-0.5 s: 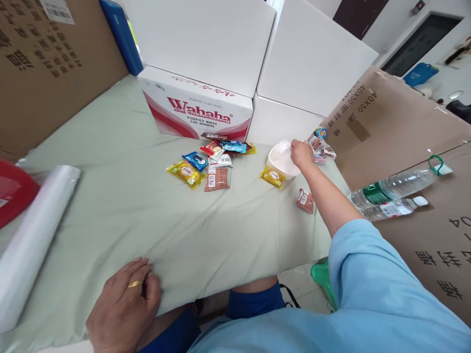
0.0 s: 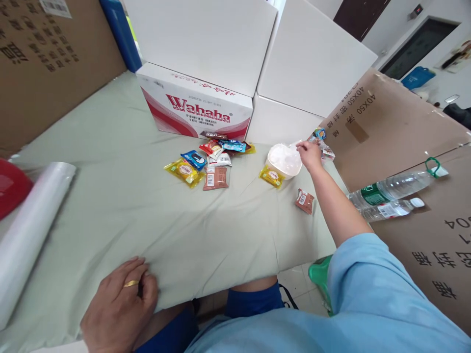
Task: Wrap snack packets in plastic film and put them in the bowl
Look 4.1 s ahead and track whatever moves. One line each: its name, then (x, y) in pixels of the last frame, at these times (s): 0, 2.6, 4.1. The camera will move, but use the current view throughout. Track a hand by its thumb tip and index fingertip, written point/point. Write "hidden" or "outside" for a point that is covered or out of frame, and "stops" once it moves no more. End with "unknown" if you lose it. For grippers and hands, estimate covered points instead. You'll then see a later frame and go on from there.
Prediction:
clear plastic film sheet: hidden (169, 275) (235, 278)
left hand: (148, 274)/(151, 266) (166, 296)/(150, 282) (228, 286)/(219, 271)

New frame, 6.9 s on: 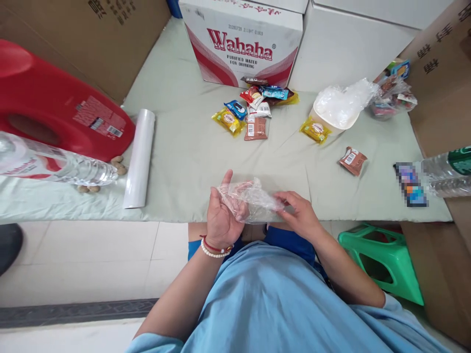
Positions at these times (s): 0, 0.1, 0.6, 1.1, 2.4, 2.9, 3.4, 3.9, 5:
clear plastic film sheet: (252, 200) (250, 199) (257, 199) (261, 211) (268, 191) (256, 185) (254, 186) (253, 185) (251, 189)
dark blue snack packet: (235, 109) (235, 109) (235, 109) (235, 109) (235, 109) (235, 109) (235, 109) (235, 109) (253, 171)
reddish-brown snack packet: (256, 128) (256, 128) (256, 128) (256, 128) (256, 128) (256, 128) (256, 128) (283, 126) (283, 122)
left hand: (218, 180)/(232, 172) (217, 184)/(231, 175) (237, 184)/(239, 194) (225, 195)/(253, 197) (257, 185)/(257, 172) (245, 176)/(243, 158) (235, 174)/(234, 156) stops
right hand: (273, 211)/(275, 196) (278, 202)/(278, 199) (277, 213)/(280, 194) (299, 185)/(300, 184) (289, 186)/(292, 179) (273, 183)/(271, 167) (267, 134)/(276, 123) (285, 129)/(281, 121) (255, 162)/(252, 162)

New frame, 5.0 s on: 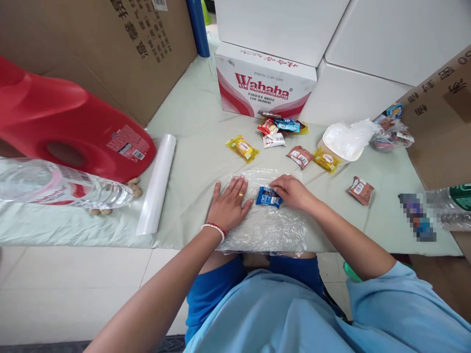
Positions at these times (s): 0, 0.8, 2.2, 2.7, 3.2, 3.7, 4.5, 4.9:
light blue snack packet: (288, 125) (288, 125) (288, 125) (288, 125) (288, 125) (288, 125) (297, 163) (267, 184)
dark brown snack bar: (270, 115) (270, 115) hidden (303, 167) (314, 178) (288, 155) stops
right hand: (271, 190)/(267, 189) (305, 189)/(303, 177) unknown

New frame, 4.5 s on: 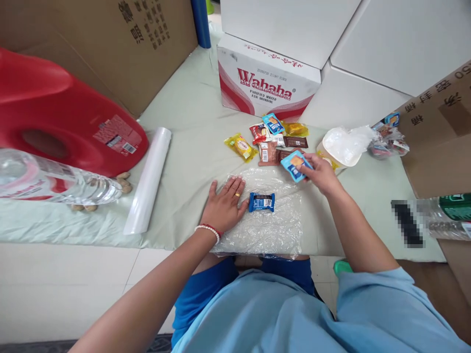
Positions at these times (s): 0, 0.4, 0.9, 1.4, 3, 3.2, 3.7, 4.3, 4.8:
clear plastic film sheet: (263, 216) (264, 220) (262, 221) (262, 222) (257, 194) (255, 191) (258, 207) (247, 208) (264, 201)
light blue snack packet: (296, 166) (266, 186) (260, 201) (262, 204) (270, 205) (268, 202) (264, 211) (255, 208) (269, 205)
left hand: (248, 200)/(248, 181) (248, 200)/(247, 181) (246, 200)/(248, 181) (246, 198)/(246, 181) (256, 206)/(264, 201) (259, 205)/(266, 198) (256, 207)/(258, 209) (235, 206)/(226, 208) (264, 204)/(270, 206)
right hand: (296, 164)/(296, 157) (274, 191)/(268, 188) (259, 212)/(257, 192) (265, 214)/(265, 200) (267, 178)/(260, 169) (264, 177)/(261, 173) (265, 206)/(256, 204) (265, 214)/(252, 215) (281, 216)/(270, 213)

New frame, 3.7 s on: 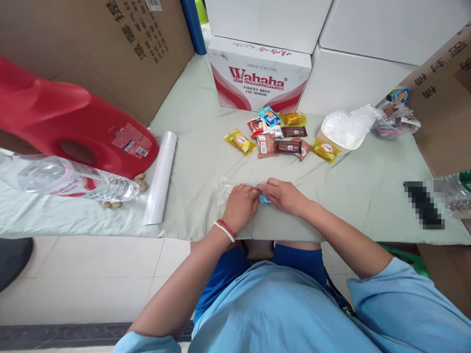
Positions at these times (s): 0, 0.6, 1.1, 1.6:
clear plastic film sheet: (259, 196) (249, 197) (263, 190) (259, 183)
light blue snack packet: (263, 198) (254, 195) (266, 191) (259, 183)
left hand: (257, 196)/(260, 199) (237, 196)/(228, 198) (264, 192)/(270, 194) (268, 198)/(270, 199)
right hand: (264, 194)/(257, 193) (266, 202)/(254, 204) (281, 202)/(269, 200) (270, 184)/(270, 187)

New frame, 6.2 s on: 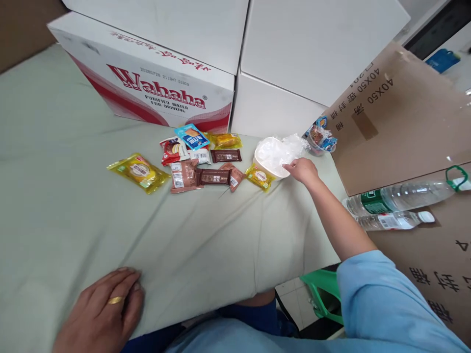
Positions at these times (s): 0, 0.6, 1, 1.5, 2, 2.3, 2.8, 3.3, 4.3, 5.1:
clear plastic film sheet: (293, 148) (291, 155) (256, 204) (209, 217) (209, 223) (202, 225) (222, 231) (220, 219) (221, 228) (230, 229)
left hand: (140, 288)/(146, 277) (136, 290)/(144, 278) (145, 293)/(153, 276) (188, 226)/(189, 222) (182, 213)/(179, 223) (185, 222)/(187, 222) (197, 237)/(198, 230) (181, 225)/(183, 222) (190, 245)/(186, 237) (204, 239)/(209, 217)
right hand: (284, 168)/(289, 172) (291, 162)/(301, 165) (249, 220)/(255, 206) (215, 232)/(222, 226) (224, 224)/(228, 222) (198, 249)/(202, 243) (205, 244)/(220, 239) (230, 230)/(240, 229) (221, 224)/(235, 211) (185, 262)/(173, 257)

